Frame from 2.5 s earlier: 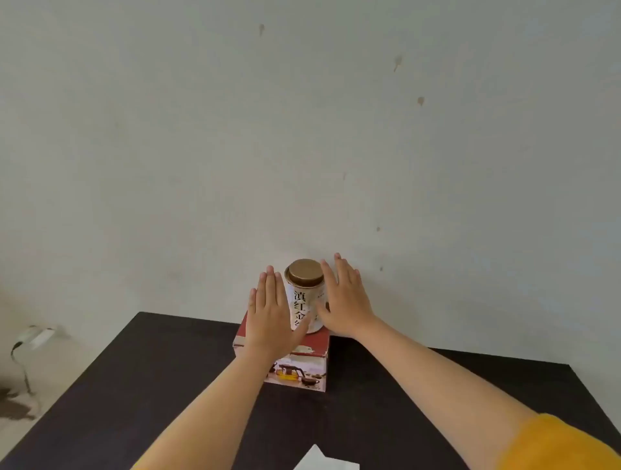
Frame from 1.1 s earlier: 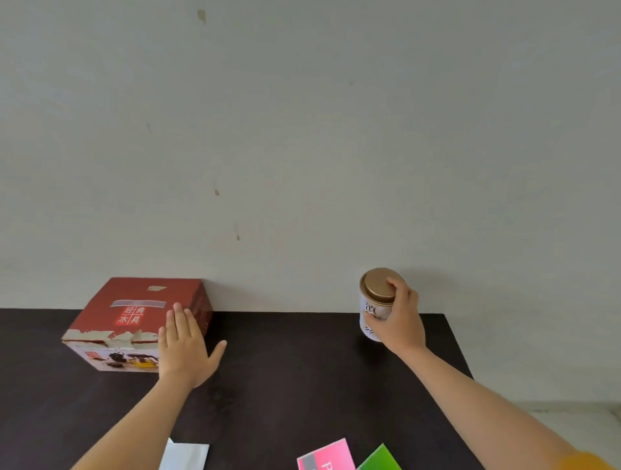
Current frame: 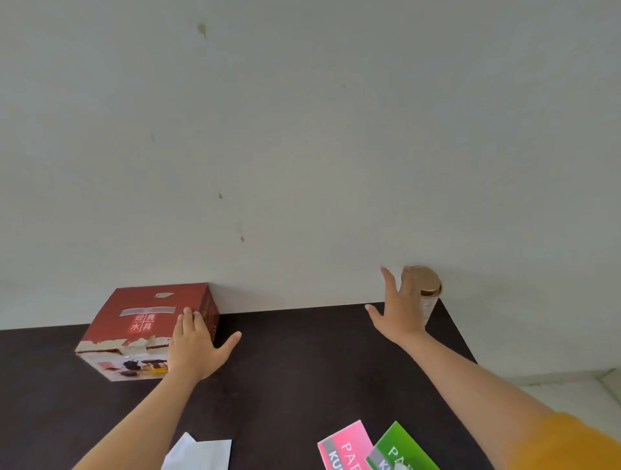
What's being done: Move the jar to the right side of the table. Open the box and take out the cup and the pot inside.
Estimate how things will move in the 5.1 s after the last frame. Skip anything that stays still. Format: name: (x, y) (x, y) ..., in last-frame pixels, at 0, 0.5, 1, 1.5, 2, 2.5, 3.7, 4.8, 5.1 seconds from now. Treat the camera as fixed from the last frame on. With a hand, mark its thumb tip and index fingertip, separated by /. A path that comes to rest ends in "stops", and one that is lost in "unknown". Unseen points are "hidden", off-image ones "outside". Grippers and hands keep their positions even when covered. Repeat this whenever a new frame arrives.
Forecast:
red cardboard box: (148, 330) (148, 330) (141, 333) (143, 333) (141, 339) (109, 396) (139, 385) stops
left hand: (238, 330)/(196, 308) (147, 346)/(138, 312) (117, 360)/(105, 323) (125, 347)/(106, 323) (122, 368)/(90, 338) (69, 430)/(42, 392) (87, 353)/(99, 325) (86, 351)/(98, 324) (99, 351)/(98, 325)
right hand: (367, 303)/(386, 268) (185, 350)/(198, 312) (125, 377)/(146, 345) (130, 385)/(142, 352) (139, 357)/(166, 333) (111, 455)/(147, 397) (119, 377)/(97, 356) (121, 349)/(141, 347) (157, 349)/(180, 334)

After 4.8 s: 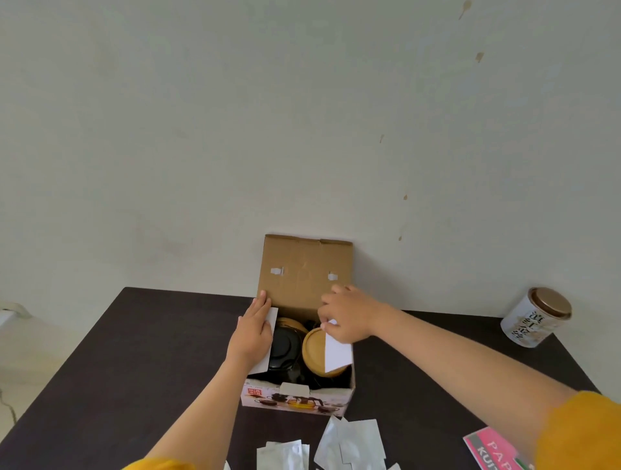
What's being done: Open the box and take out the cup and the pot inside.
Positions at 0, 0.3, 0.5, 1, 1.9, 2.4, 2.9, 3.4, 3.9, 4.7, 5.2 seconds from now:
stack of round yellow coasters: (324, 352) (324, 352) (324, 352) (323, 350) (321, 351) (352, 326) (447, 374) (443, 330) (447, 325) stops
glass cup with black handle: hidden hidden hidden hidden hidden (326, 336) (326, 336) (326, 336) (326, 336) (325, 333) (408, 331)
left hand: (265, 318)/(269, 296) (279, 320)/(269, 297) (281, 322)/(269, 297) (278, 322)/(283, 295) (287, 342)/(258, 312) (296, 340)/(273, 314) (365, 362)/(293, 328) stops
right hand: (321, 320)/(325, 321) (348, 325)/(357, 315) (330, 340)/(337, 310) (301, 357)/(323, 320) (306, 376)/(318, 328) (337, 348)/(354, 304) (438, 391)/(447, 357) (431, 340)/(445, 324) (414, 325)/(424, 310) (316, 340)/(332, 319) (408, 347)/(416, 323)

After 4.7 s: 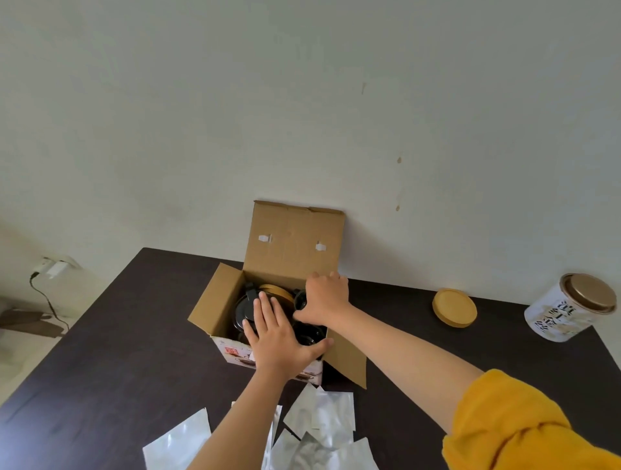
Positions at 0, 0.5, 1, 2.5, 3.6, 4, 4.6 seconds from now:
glass cup with black handle: (306, 302) (392, 309) (503, 354) (504, 306) stops
glass cup with black handle: (310, 333) (310, 333) (310, 333) (310, 333) (352, 312) (463, 367) (521, 357)
left hand: (332, 335)/(272, 296) (331, 335)/(271, 295) (333, 336)/(274, 297) (313, 333)/(277, 293) (298, 353)/(264, 295) (341, 351)/(273, 304) (333, 348)/(276, 303)
right hand: (292, 308)/(312, 289) (386, 324)/(400, 300) (504, 371)/(504, 335) (331, 324)/(326, 303) (335, 330)/(355, 291) (452, 381)/(472, 350) (508, 360)/(536, 348)

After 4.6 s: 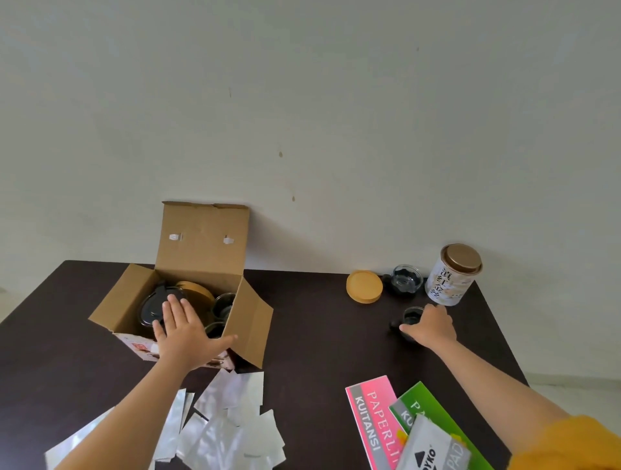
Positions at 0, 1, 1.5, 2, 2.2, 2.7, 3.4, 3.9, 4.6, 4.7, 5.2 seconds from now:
glass cup with black handle: (413, 322) (412, 305) stops
glass cup with black handle: (225, 306) (225, 306) (221, 310) (216, 314) (217, 314) (206, 285) (402, 344) (414, 337) (419, 332) stops
left hand: (238, 331)/(184, 296) (243, 329)/(187, 294) (186, 323)/(168, 282) (179, 336)/(166, 285) (182, 337)/(166, 286) (172, 328)/(165, 285) (235, 322)/(186, 293) (235, 322)/(191, 293) (240, 324)/(195, 290) (228, 324)/(194, 288) (194, 338)/(164, 294)
right hand: (400, 325)/(425, 312) (319, 304)/(332, 287) (196, 300)/(206, 296) (211, 318)/(223, 303) (209, 316)/(221, 301) (191, 295)/(213, 272) (406, 367)/(404, 326) (419, 356)/(420, 316) (264, 311)/(268, 285) (230, 305)/(232, 284) (205, 338)/(211, 329)

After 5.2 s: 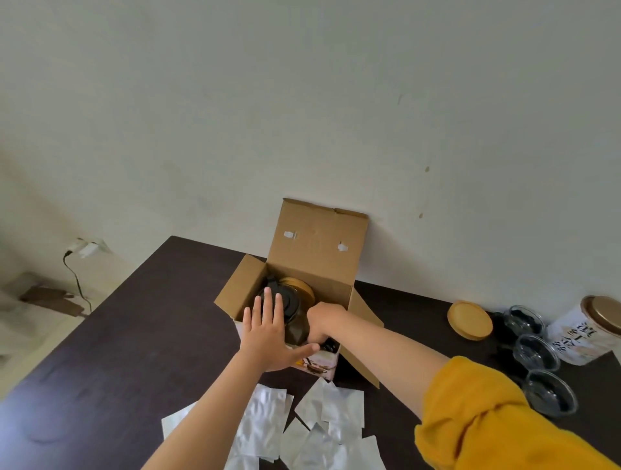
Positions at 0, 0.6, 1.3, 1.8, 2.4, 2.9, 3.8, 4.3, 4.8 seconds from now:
stack of round yellow coasters: (299, 290) (299, 290) (299, 290) (299, 290) (299, 290) (299, 290) (291, 283) (299, 275) (403, 332)
glass cup with black handle: (328, 343) (334, 286) (609, 374) (593, 385) (585, 372) (589, 376) stops
left hand: (318, 345)/(279, 290) (320, 343)/(277, 291) (352, 327)/(303, 294) (350, 328)/(304, 293) (353, 326)/(306, 292) (358, 320)/(309, 287) (291, 316)/(266, 271) (288, 315)/(264, 272) (290, 314)/(263, 290)
right hand: (311, 343)/(320, 335) (320, 293)/(338, 281) (581, 361)/(600, 358) (568, 373)/(597, 374) (563, 367)/(595, 363) (474, 336)/(485, 315) (284, 275)/(300, 290) (294, 260)/(321, 275) (382, 327)/(428, 333)

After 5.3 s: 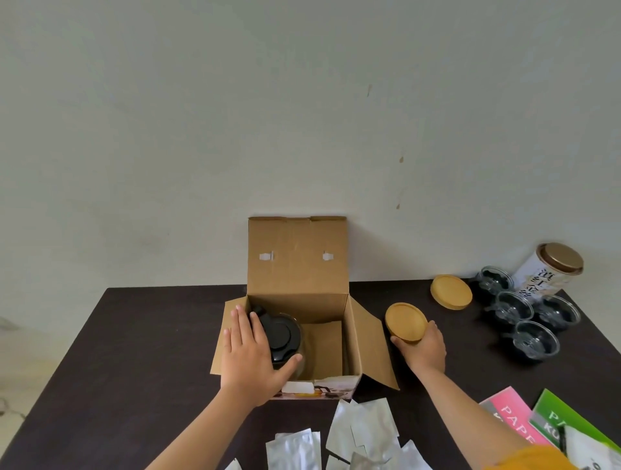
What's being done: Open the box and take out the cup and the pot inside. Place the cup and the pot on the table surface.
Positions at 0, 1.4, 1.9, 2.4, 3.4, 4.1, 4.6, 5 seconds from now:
red cardboard box: (298, 344) (298, 344) (298, 344) (298, 344) (221, 349) (224, 349) (226, 347) (209, 349)
glass teapot with black lid: (281, 341) (317, 310) (362, 290) (347, 300) (341, 301) stops
left hand: (297, 350)/(251, 326) (269, 383)/(233, 313) (212, 366)/(175, 309) (213, 367)/(175, 311) (192, 371)/(155, 342) (204, 373)/(162, 343) (203, 373)/(159, 341) (199, 378)/(139, 342)
right hand: (390, 339)/(432, 323) (333, 326)/(330, 252) (367, 302)/(364, 248) (354, 308)/(346, 262) (315, 386)/(310, 362) (285, 304)/(281, 299) (256, 276)/(270, 255) (219, 344)/(268, 271)

